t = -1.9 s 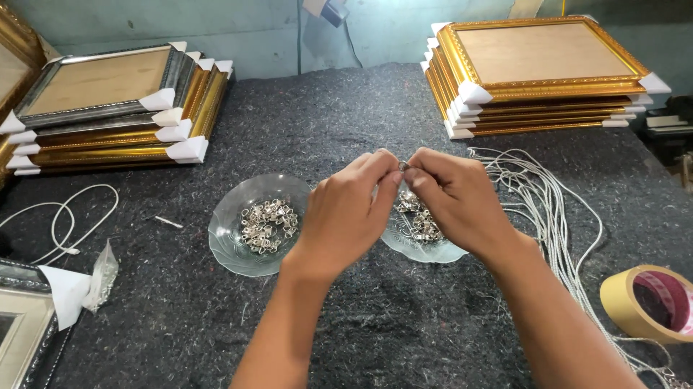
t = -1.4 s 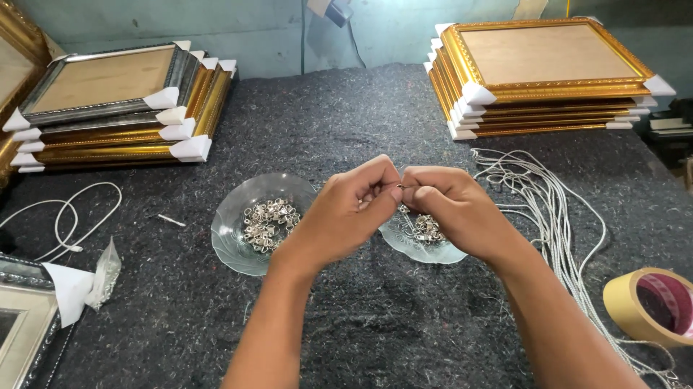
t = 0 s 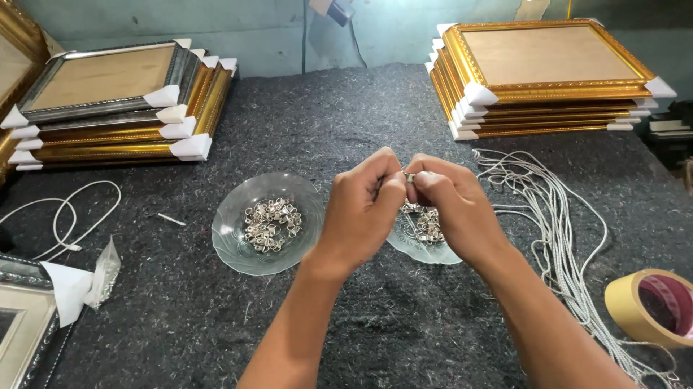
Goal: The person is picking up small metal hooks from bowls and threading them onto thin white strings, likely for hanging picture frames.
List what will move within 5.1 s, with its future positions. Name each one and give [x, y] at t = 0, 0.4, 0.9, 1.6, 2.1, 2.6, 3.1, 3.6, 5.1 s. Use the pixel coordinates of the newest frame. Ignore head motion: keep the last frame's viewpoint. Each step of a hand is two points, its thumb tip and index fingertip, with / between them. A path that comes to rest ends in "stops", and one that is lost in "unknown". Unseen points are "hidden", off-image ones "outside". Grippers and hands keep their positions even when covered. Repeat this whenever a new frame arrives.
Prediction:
small metal picture hanger: [409, 177] [414, 175] [419, 172] [420, 168] [344, 155] hidden hidden hidden hidden
left hand: [399, 178]/[400, 200] [407, 175]/[404, 206] [409, 161]/[407, 196] [408, 169]/[411, 173] [331, 156]/[334, 165] [227, 186]/[235, 194] [221, 175]/[232, 183] [375, 151]/[364, 192] [397, 176]/[399, 180]
right hand: [417, 177]/[407, 200] [427, 187]/[419, 201] [443, 166]/[420, 192] [431, 154]/[423, 168] [451, 144]/[435, 163] [443, 146]/[434, 167] [466, 142]/[458, 158] [424, 191]/[421, 191] [420, 229]/[427, 229]

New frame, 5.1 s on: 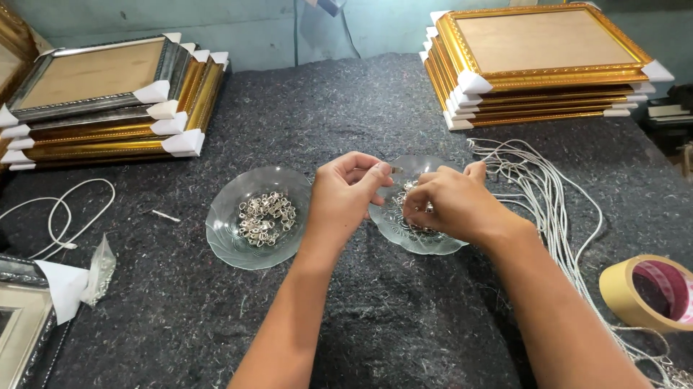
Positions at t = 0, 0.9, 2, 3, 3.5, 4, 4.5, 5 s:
small metal picture hanger: [394, 170] [390, 160] [390, 155] [401, 147] [406, 146] [411, 146] [402, 144] [394, 142]
left hand: [384, 166]/[387, 170] [382, 158]/[385, 165] [382, 152]/[387, 162] [400, 171]/[412, 152] [401, 152]/[414, 145] [403, 153]/[412, 152] [402, 156]/[411, 160] [385, 156]/[396, 165]
right hand: [411, 219]/[418, 220] [413, 162]/[401, 168] [401, 164]/[403, 139] [412, 151]/[412, 151] [409, 153]/[419, 133] [405, 161]/[403, 142] [410, 150]/[410, 145] [403, 147]/[397, 140]

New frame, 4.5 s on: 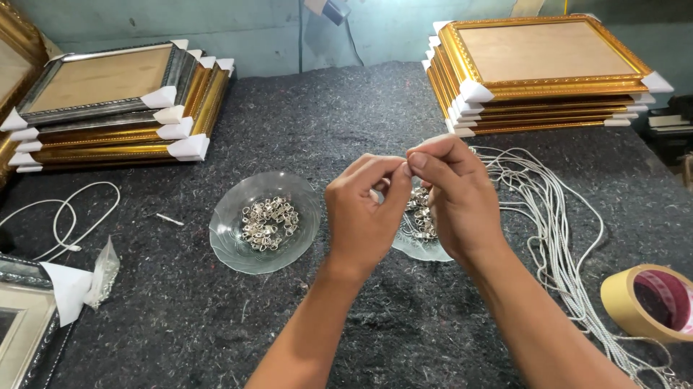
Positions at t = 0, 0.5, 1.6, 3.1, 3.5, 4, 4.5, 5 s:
small metal picture hanger: [406, 153] [397, 151] hidden [405, 152] [403, 153] [400, 155] [355, 153] [217, 172]
left hand: [405, 165]/[414, 169] [388, 165]/[399, 173] [406, 182]/[400, 204] [401, 157]/[404, 156] [393, 154]/[400, 157] [391, 155]/[393, 156] [345, 154]/[346, 152] [205, 168]/[216, 171]
right hand: [413, 159]/[413, 154] [406, 156]/[400, 149] [416, 179]/[420, 193] [414, 152]/[402, 155] [409, 151]/[395, 162] [481, 115]/[441, 136] [455, 130]/[455, 140] [457, 136]/[462, 145]

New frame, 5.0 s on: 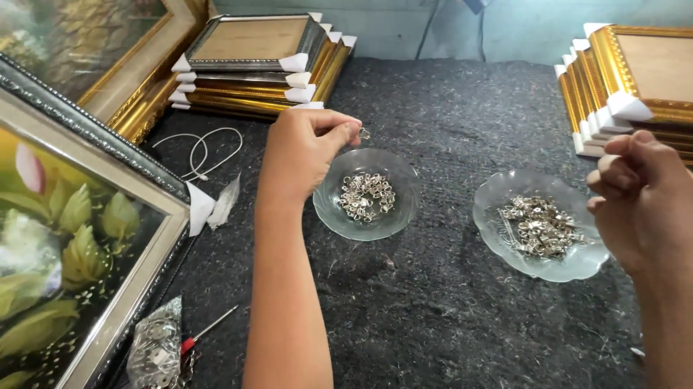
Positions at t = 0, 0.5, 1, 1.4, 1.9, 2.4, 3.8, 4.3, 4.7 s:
small metal picture hanger: hidden hidden hidden hidden [548, 188] [536, 180] [552, 179] [567, 169] [567, 170]
left hand: [356, 128]/[362, 133] [330, 128]/[343, 139] [440, 136]/[439, 137] [516, 182]/[506, 168] [523, 196]/[524, 185] [521, 193]/[524, 190] [548, 189]/[536, 189] [551, 175]/[557, 162] [557, 174]/[551, 165]
right hand: [622, 147]/[627, 158] [656, 132]/[646, 153] [640, 151]/[629, 146] [543, 212]/[534, 203] [551, 193]/[550, 186] [540, 216]/[541, 214] [551, 198]/[545, 198] [583, 170]/[572, 154] [582, 171]/[572, 151]

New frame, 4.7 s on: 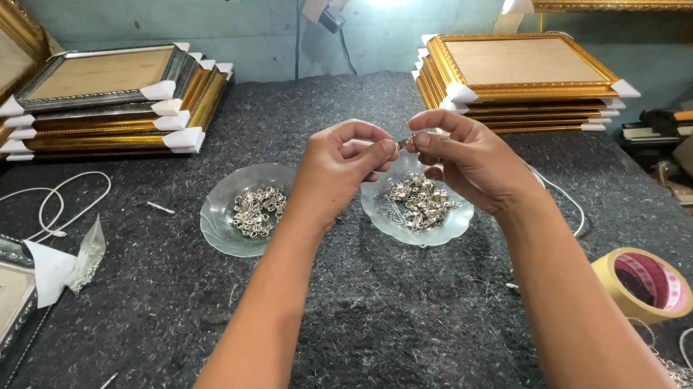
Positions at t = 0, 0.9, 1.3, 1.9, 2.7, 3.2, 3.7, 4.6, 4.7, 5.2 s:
small metal picture hanger: [403, 143] [403, 146] [402, 141] [411, 121] [415, 124] [410, 121] stops
left hand: [392, 146]/[390, 141] [396, 141]/[381, 131] [382, 125]/[375, 126] [418, 132]/[408, 122] [409, 127]/[413, 127] [401, 127]/[408, 129] [409, 130]/[413, 133] [396, 127]/[398, 126] [399, 131]/[401, 127] [397, 126]/[402, 131]
right hand: [413, 141]/[407, 127] [407, 158]/[404, 132] [402, 150]/[412, 132] [416, 124]/[424, 124] [400, 141]/[406, 110] [397, 137]/[405, 110] [408, 118]/[408, 113] [418, 109]/[407, 111] [414, 112]/[407, 113] [401, 123]/[409, 114]

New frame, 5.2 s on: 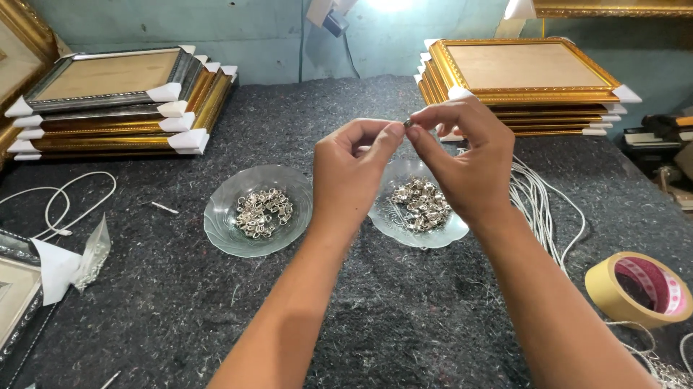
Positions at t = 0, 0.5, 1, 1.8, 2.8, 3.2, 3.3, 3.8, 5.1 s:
small metal picture hanger: [407, 124] [403, 133] [399, 141] [410, 119] [401, 125] [397, 127] [397, 125] [402, 124] [389, 114]
left hand: [398, 129]/[403, 134] [393, 136]/[398, 151] [392, 130]/[398, 148] [401, 126]/[410, 122] [390, 135]/[396, 136] [391, 137]/[395, 139] [391, 136]/[394, 137] [391, 129]/[396, 124] [385, 121]/[382, 123]
right hand: [403, 126]/[411, 117] [403, 139]/[405, 141] [399, 147]/[405, 144] [411, 125]/[420, 115] [402, 122]/[398, 119] [399, 127]/[401, 121] [401, 125]/[404, 120] [398, 130]/[406, 117] [393, 131]/[392, 112]

